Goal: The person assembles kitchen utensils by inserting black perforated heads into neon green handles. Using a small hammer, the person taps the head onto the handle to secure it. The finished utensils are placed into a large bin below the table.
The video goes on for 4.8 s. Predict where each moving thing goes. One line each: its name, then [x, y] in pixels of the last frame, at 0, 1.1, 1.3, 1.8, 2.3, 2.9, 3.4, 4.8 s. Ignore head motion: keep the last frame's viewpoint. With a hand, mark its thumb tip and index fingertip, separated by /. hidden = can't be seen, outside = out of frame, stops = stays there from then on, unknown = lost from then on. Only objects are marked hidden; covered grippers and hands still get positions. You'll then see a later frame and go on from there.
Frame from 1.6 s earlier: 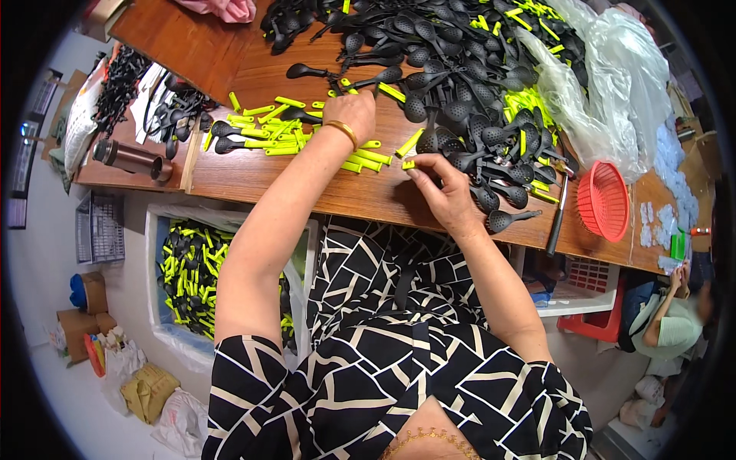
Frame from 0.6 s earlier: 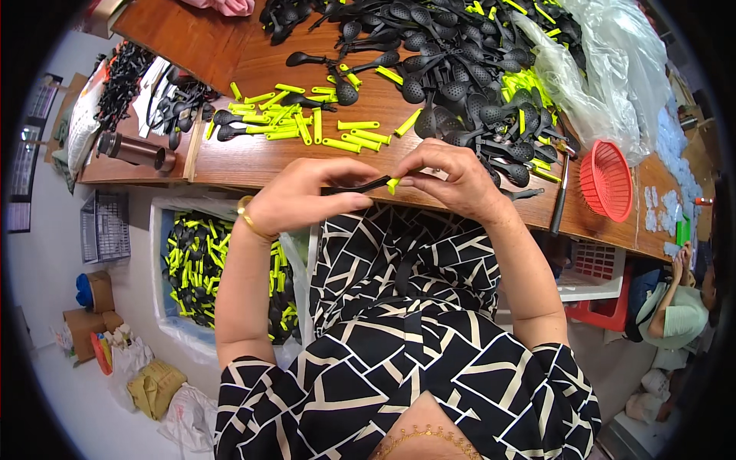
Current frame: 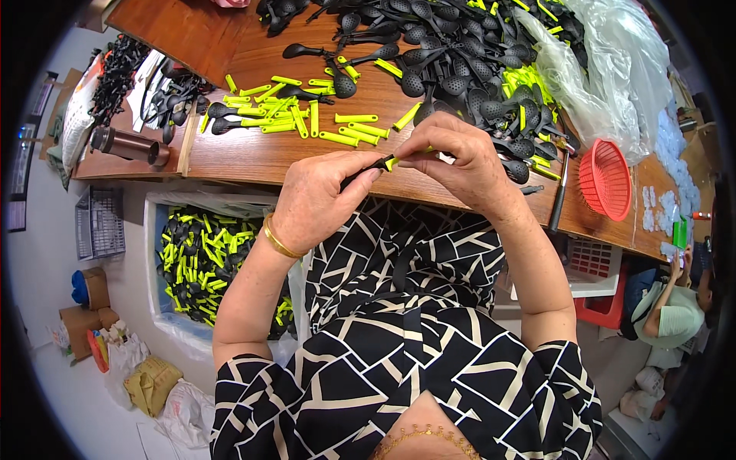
black perforated utensil head: [362, 172] [335, 218] [337, 204] [330, 190] [329, 189] [330, 188] [337, 188] [325, 173]
neon green handle piece: [391, 163] [342, 155] [343, 139] [334, 124] [335, 125] [335, 124] [334, 122] [340, 133]
neon green handle piece: hidden hidden hidden hidden hidden hidden [336, 115] [340, 130]
neon green handle piece: [389, 68] [389, 68] [386, 65] [377, 98] stops
left hand: [371, 173]/[377, 157] [343, 178]/[347, 173] [343, 162]/[348, 155] [334, 149]/[339, 143] [333, 148]/[337, 141] [334, 148]/[337, 140] [337, 148]/[343, 138] [338, 159]/[340, 149]
right hand: [406, 163]/[404, 151] [387, 112]/[383, 104] [392, 75]/[392, 64] [392, 96]/[391, 91] [382, 67]/[372, 60] [335, 81]/[336, 81] [336, 119]/[331, 93] [334, 144]/[331, 128]

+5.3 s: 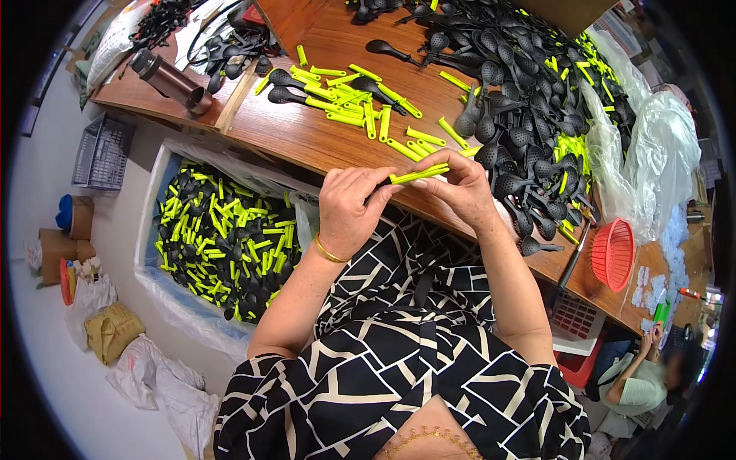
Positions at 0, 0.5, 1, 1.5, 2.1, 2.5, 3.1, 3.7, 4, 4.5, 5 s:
black perforated utensil head: [377, 187] [254, 272] hidden hidden hidden hidden hidden hidden hidden hidden hidden
neon green handle piece: [420, 176] [251, 253] hidden hidden hidden hidden hidden hidden hidden hidden hidden
neon green handle piece: [419, 172] [251, 251] hidden hidden hidden hidden hidden hidden hidden hidden hidden
black perforated utensil head: [371, 89] [368, 89] [364, 201] [384, 167] [406, 158] [408, 166] [412, 189] [409, 198] [408, 205] [384, 233] [388, 208]
neon green handle piece: hidden hidden [425, 135] [416, 127] [448, 133] [462, 156] [444, 169] [450, 183] [433, 196] [428, 188] [412, 147]
left hand: [395, 187]/[391, 172] [265, 269]/[259, 267] [352, 167]/[384, 185] [383, 172]/[388, 162] [404, 161]/[408, 148] [407, 178]/[412, 161] [413, 196]/[420, 175] [414, 204]/[422, 185] [408, 211]/[420, 189] [406, 209]/[412, 205] [405, 173]/[405, 166]
right hand: [415, 185]/[414, 170] [385, 100]/[388, 94] [393, 196]/[390, 186] [406, 133]/[408, 126] [443, 136]/[447, 115] [454, 164]/[448, 142] [449, 185]/[446, 176] [442, 192]/[443, 179] [435, 202]/[434, 187] [427, 207]/[421, 202] [455, 83]/[456, 79]

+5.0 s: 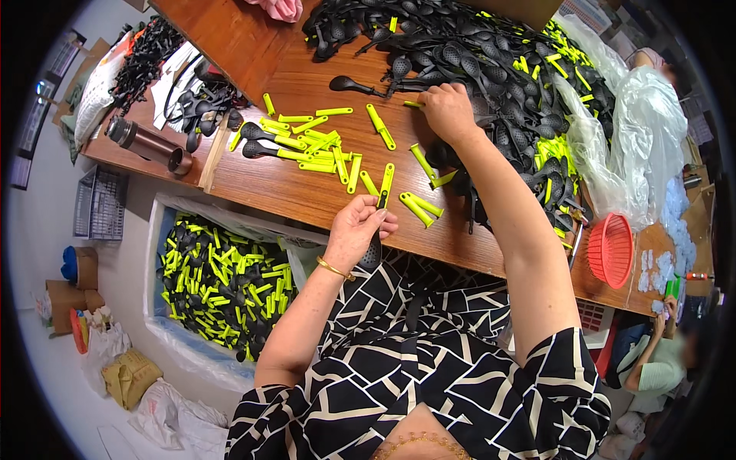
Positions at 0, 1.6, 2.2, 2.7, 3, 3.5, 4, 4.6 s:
small hammer: [577, 242] [577, 242] [577, 242] [577, 242] [577, 243] [447, 245] [431, 236] [560, 197]
black perforated utensil head: [371, 247] [364, 233] [374, 252] [381, 261] [383, 254] [373, 265] [371, 265] [331, 267]
neon green handle piece: [386, 184] [406, 222] [415, 243] [406, 239] [399, 227] [390, 220] [389, 225] [340, 236]
neon green handle piece: [416, 105] [406, 220] [415, 240] [408, 237] [400, 225] [390, 218] [390, 223] [340, 234]
left hand: [383, 210]/[384, 202] [383, 231]/[378, 215] [395, 255]/[399, 248] [393, 261]/[396, 254] [395, 250]/[396, 251] [385, 245]/[391, 247] [386, 244]/[391, 249] [339, 255]/[348, 253]
right hand: [423, 106]/[424, 101] [397, 230]/[396, 217] [407, 252]/[404, 242] [526, 250]/[532, 234] [571, 261]/[577, 253] [477, 270]/[472, 251] [460, 259]/[454, 240] [555, 223]/[561, 204]

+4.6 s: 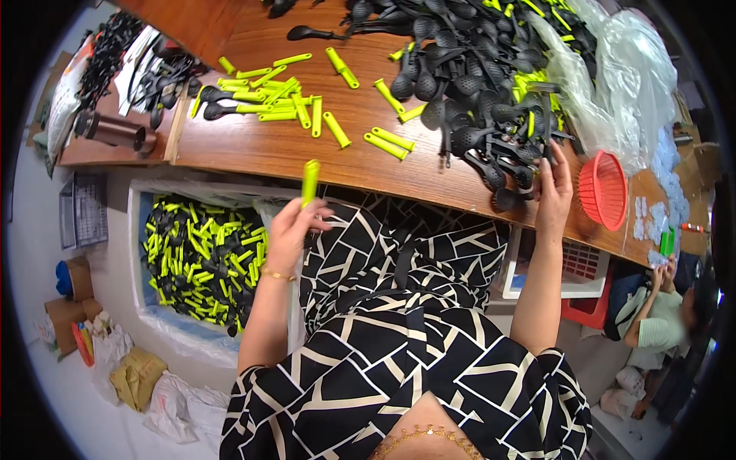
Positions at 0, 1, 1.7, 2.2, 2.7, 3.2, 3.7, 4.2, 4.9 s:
small hammer: [547, 132] [572, 168] stops
black perforated utensil head: [509, 199] [509, 199] [538, 198] [511, 188] [485, 188] [366, 247] [347, 195] stops
neon green handle piece: hidden [557, 158] [558, 196] [520, 193] [486, 188] [405, 193] [355, 133] [342, 129] [356, 120]
neon green handle piece: hidden hidden hidden hidden hidden hidden [390, 89] [350, 75] [357, 140]
left hand: [311, 205]/[321, 203] [294, 181]/[297, 165] [523, 199]/[525, 195] [493, 187]/[499, 179] [469, 193]/[476, 185] [389, 218]/[397, 211] [355, 159]/[356, 154] [344, 157]/[346, 149] [352, 156]/[354, 143]
right hand: [544, 160]/[549, 140] [557, 170]/[558, 163] [560, 206]/[559, 193] [527, 202]/[529, 192] [494, 194]/[494, 183] [415, 207]/[399, 202] [420, 94]/[421, 82] [359, 83]/[367, 73] [379, 129]/[368, 124]

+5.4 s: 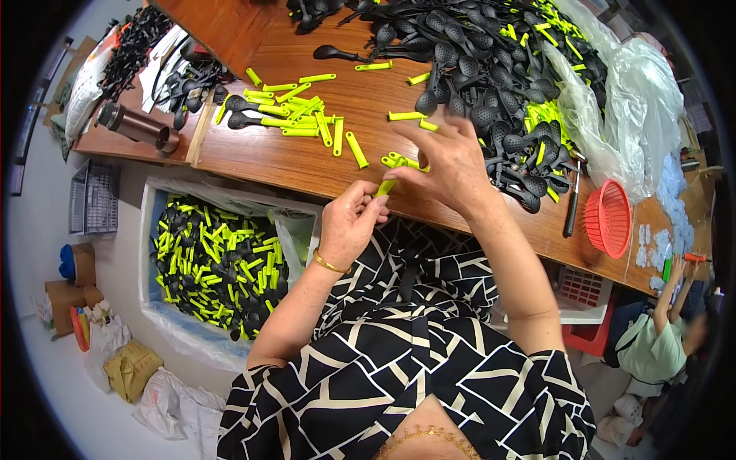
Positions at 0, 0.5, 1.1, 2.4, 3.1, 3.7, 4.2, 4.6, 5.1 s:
small hammer: [574, 198] [574, 198] [585, 189] [418, 206] [428, 194] [574, 184] [439, 197] [382, 196] [377, 187]
black perforated utensil head: [370, 207] [362, 220] [361, 247] [355, 227] [352, 230] [242, 278] [341, 232] [328, 226] [329, 223]
neon green handle piece: [386, 187] [380, 195] [373, 192] [366, 182] [367, 182] [237, 254] [357, 179] stops
neon green handle piece: [386, 185] [379, 193] [372, 189] [366, 180] [367, 179] [237, 252] [357, 177] stops
left hand: [382, 199]/[382, 195] [374, 212]/[374, 208] [372, 214]/[377, 225] [363, 208]/[368, 210] [361, 203]/[369, 211] [237, 263]/[247, 265] [349, 208]/[356, 211] [342, 201]/[346, 207] [341, 199]/[345, 206]
right hand: [395, 172]/[398, 142] [491, 187]/[495, 169] [585, 209]/[582, 193] [444, 228]/[443, 210] [450, 214]/[445, 197] [567, 193]/[575, 183] [470, 221]/[466, 202] [421, 211]/[412, 192] [421, 211]/[414, 189]

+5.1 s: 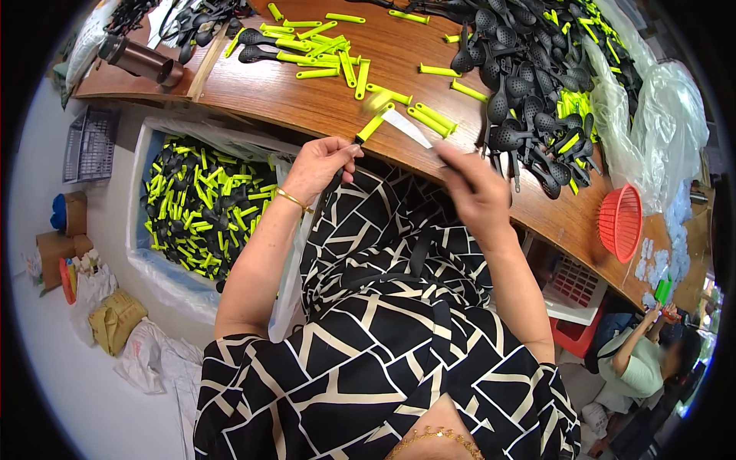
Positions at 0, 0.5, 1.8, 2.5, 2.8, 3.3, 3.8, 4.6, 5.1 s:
small hammer: [414, 132] [584, 146] [614, 210] [616, 197] [606, 207] [325, 56] [202, 68] [186, 48] [229, 34]
black perforated utensil head: [339, 172] [319, 175] [423, 200] [253, 144] [237, 117] [206, 124] [209, 119] stops
neon green handle piece: [374, 124] [348, 141] [449, 187] [258, 87] [238, 81] [207, 79] [221, 75] stops
neon green handle piece: [374, 122] [349, 139] [449, 185] [260, 84] [239, 78] [206, 77] [220, 74] stops
left hand: [357, 148]/[359, 156] [327, 156]/[333, 157] [430, 216]/[436, 191] [252, 124]/[256, 114] [241, 113]/[239, 106] [205, 105]/[206, 110] [212, 102]/[211, 107] stops
right hand: [445, 173]/[442, 147] [565, 183]/[571, 163] [448, 198]/[446, 177] [585, 210]/[602, 199] [592, 219]/[600, 212] [404, 108]/[394, 75] [269, 82]/[259, 66] [259, 62]/[244, 46] [304, 58]/[297, 40]

